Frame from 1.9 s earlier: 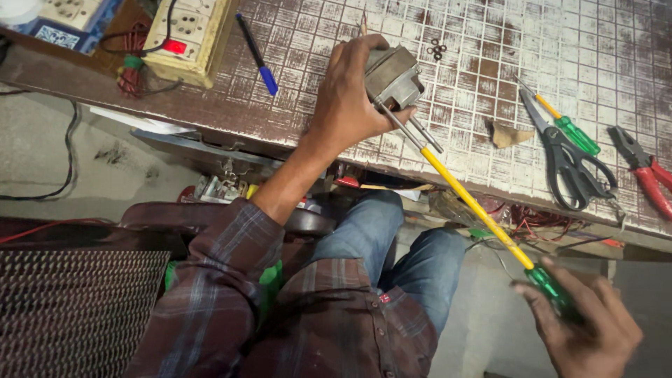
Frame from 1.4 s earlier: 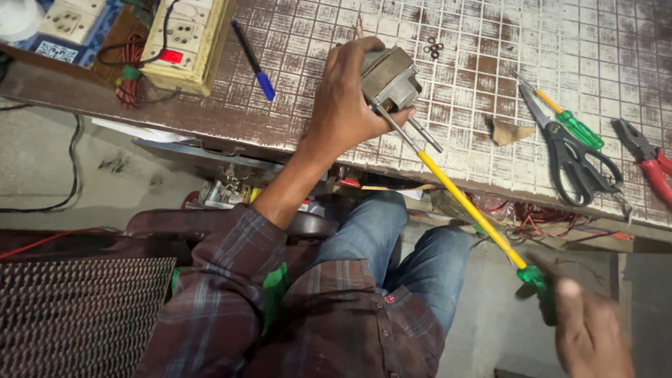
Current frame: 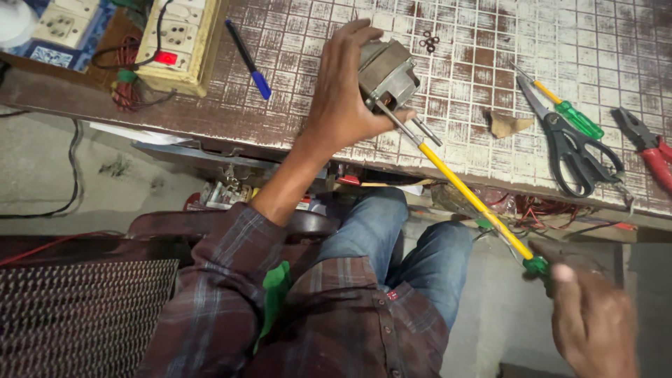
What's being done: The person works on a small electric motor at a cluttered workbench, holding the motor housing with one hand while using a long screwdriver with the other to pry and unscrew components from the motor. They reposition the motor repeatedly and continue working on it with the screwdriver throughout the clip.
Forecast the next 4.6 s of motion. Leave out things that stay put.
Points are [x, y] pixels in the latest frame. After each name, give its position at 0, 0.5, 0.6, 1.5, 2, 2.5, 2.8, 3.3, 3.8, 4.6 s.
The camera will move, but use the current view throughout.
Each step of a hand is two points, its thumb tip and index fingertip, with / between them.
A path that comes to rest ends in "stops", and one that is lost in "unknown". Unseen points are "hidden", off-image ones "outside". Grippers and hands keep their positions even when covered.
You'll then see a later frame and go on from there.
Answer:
long yellow screwdriver with green handle: [475, 201] [482, 194] [488, 195] [509, 131] [496, 96] stops
thin metal bolt: [373, 98] [380, 94] hidden hidden hidden [399, 96] [395, 91] [394, 95] hidden hidden
left hand: [407, 113]/[377, 37] [399, 127]/[389, 85] [390, 123]/[389, 86] [380, 115]/[384, 104] [379, 124]/[379, 40] [384, 125]/[388, 38] [381, 125]/[384, 38] [379, 121]/[387, 43] [379, 126]/[394, 43] [473, 318]/[541, 96]
right hand: [546, 271]/[546, 259] [545, 266]/[553, 245] [540, 259]/[558, 243] [534, 197]/[545, 197] [518, 151]/[535, 146] [416, 109]/[418, 88] [410, 99]/[412, 84] [407, 100]/[415, 91] [408, 108]/[416, 99] [411, 114]/[418, 106]

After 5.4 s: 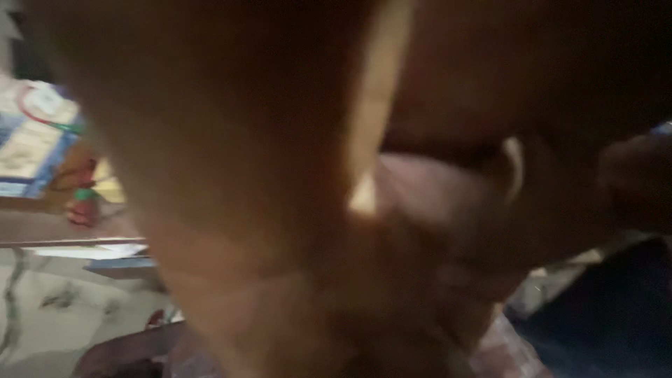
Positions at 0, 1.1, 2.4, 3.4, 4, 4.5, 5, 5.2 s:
left hand: [530, 377]/[600, 102] [336, 192]/[315, 139] [342, 198]/[328, 143] stops
right hand: [384, 188]/[385, 176] [361, 180]/[364, 169] [366, 194]/[379, 171] [371, 197]/[376, 186] [371, 199]/[388, 174] [370, 198]/[392, 174] [368, 198]/[375, 185] [367, 195]/[376, 183]

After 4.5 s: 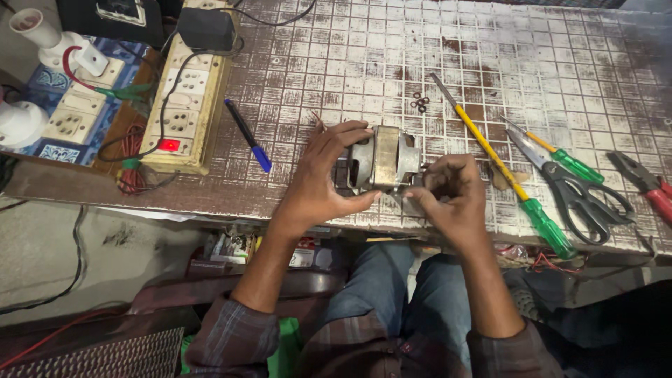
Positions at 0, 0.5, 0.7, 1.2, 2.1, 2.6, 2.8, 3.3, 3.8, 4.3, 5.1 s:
left hand: [376, 196]/[368, 134] [376, 197]/[368, 134] [376, 197]/[368, 134] [372, 196]/[367, 135] [370, 195]/[365, 134] [374, 196]/[370, 135] [377, 204]/[395, 167] [385, 194]/[394, 181] [388, 193]/[393, 183] stops
right hand: [406, 190]/[435, 168] [404, 194]/[413, 182] [403, 192]/[415, 180] [401, 197]/[409, 184] [400, 195]/[404, 181] [401, 196]/[411, 181] [404, 192]/[410, 182] [398, 194]/[402, 182] [397, 199]/[403, 182] [402, 194]/[408, 180] [404, 197]/[409, 184]

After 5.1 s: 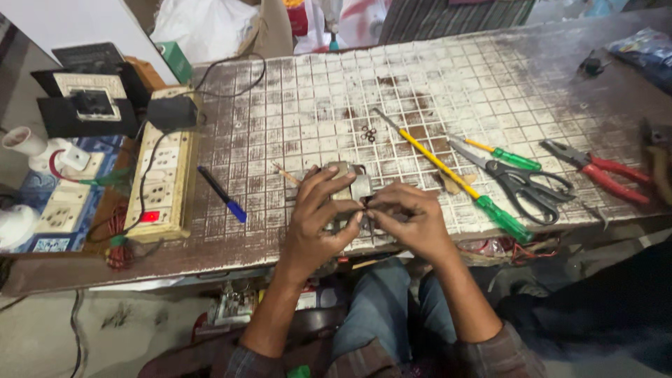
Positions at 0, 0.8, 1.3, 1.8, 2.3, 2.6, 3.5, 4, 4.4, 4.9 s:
small grey metal electric motor: [344, 189] [346, 190] [343, 194] [343, 196] [336, 198] [338, 200] [343, 203] stops
long yellow screwdriver with green handle: [440, 165] [440, 165] [440, 165] [440, 165] [440, 165] [435, 166] [472, 253] [469, 255] [467, 258] [466, 261]
thin metal bolt: [365, 210] [375, 208] hidden hidden hidden hidden [399, 181] stops
left hand: [358, 217]/[356, 207] [357, 219]/[355, 210] [343, 221]/[348, 175] [348, 216]/[354, 169] [345, 216]/[346, 172] [345, 214]/[349, 173] [340, 190]/[352, 178] [347, 192]/[359, 181] stops
right hand: [372, 215]/[373, 203] [391, 208]/[391, 202] [417, 183]/[421, 179] [382, 181]/[385, 177] [353, 183]/[356, 177] [432, 204]/[445, 177] [536, 311]/[547, 284] [533, 312]/[545, 288] [531, 322]/[546, 297] [536, 327]/[542, 298]

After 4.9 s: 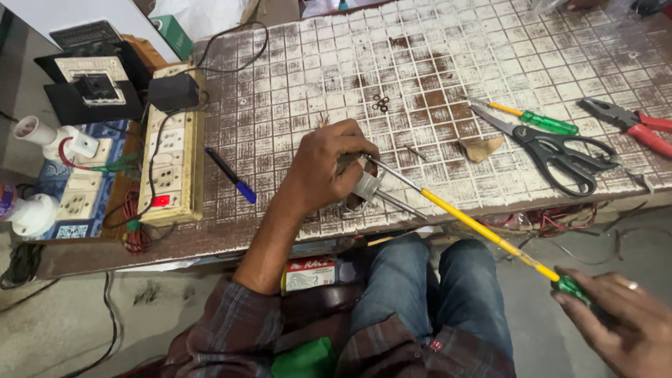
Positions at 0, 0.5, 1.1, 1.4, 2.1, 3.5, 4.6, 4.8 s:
long yellow screwdriver with green handle: [490, 234] [488, 241] [490, 236] [498, 231] [503, 219] [498, 229] [492, 235] [490, 240]
left hand: [356, 167]/[372, 156] [361, 167]/[371, 155] [372, 154]/[371, 154] [373, 154]/[372, 153] [374, 152]/[372, 150] [369, 154]/[373, 152] stops
right hand: [565, 303]/[574, 273] [573, 305]/[559, 293] [572, 311]/[576, 284] [582, 306]/[590, 278] [588, 283]/[592, 262] [581, 297]/[591, 265] [567, 317]/[592, 300] [564, 313]/[586, 301]

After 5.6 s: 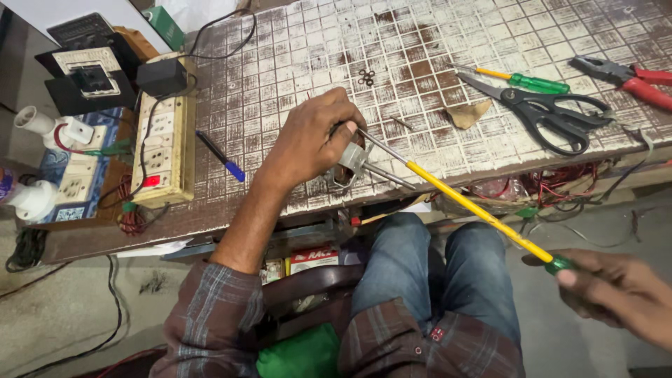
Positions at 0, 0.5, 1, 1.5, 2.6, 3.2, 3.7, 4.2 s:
long yellow screwdriver with green handle: [480, 212] [486, 198] [489, 205] [491, 204] [488, 206] [482, 202] [491, 198] [496, 193]
right hand: [558, 272]/[539, 266] [557, 256]/[572, 222] [575, 270]/[583, 242] [569, 275]/[587, 247] [574, 280]/[590, 231] [569, 273]/[587, 228] [590, 268]/[590, 234] [589, 261]/[580, 235]

